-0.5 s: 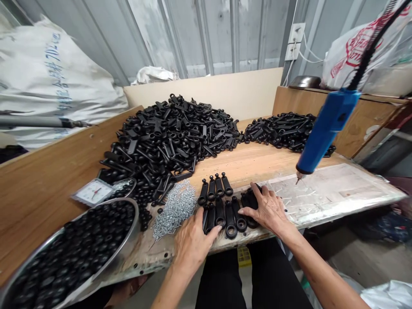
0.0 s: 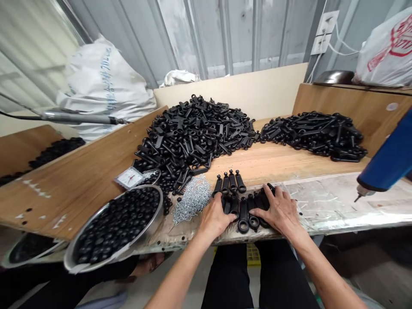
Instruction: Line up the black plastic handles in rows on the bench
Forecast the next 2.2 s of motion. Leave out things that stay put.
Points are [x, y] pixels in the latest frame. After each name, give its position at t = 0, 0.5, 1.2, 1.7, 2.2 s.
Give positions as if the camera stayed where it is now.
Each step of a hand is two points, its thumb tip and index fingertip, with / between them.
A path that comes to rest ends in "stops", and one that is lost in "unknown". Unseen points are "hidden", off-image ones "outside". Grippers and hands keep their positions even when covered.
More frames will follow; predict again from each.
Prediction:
bunch of black plastic handles: [247, 211] [246, 210] [257, 210] [262, 209] [259, 201]
left hand: [232, 214]/[223, 196] [238, 207]/[237, 209] [254, 198]/[252, 204] [258, 191]/[260, 195] [255, 192]/[257, 194]
right hand: [253, 209]/[265, 186] [255, 206]/[268, 183] [263, 202]/[268, 192] [266, 199]/[266, 192] [257, 189]/[259, 182]

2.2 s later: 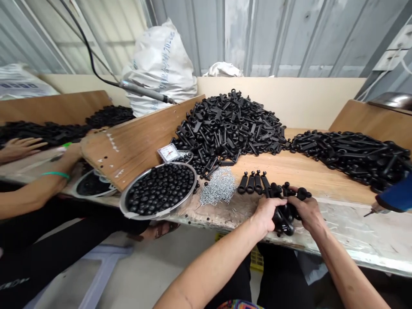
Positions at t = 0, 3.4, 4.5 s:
left hand: [282, 197]/[283, 200] [193, 207]/[198, 191] [241, 190]/[245, 193]
right hand: [285, 195]/[285, 188] [290, 172]/[276, 151] [262, 193]/[259, 194]

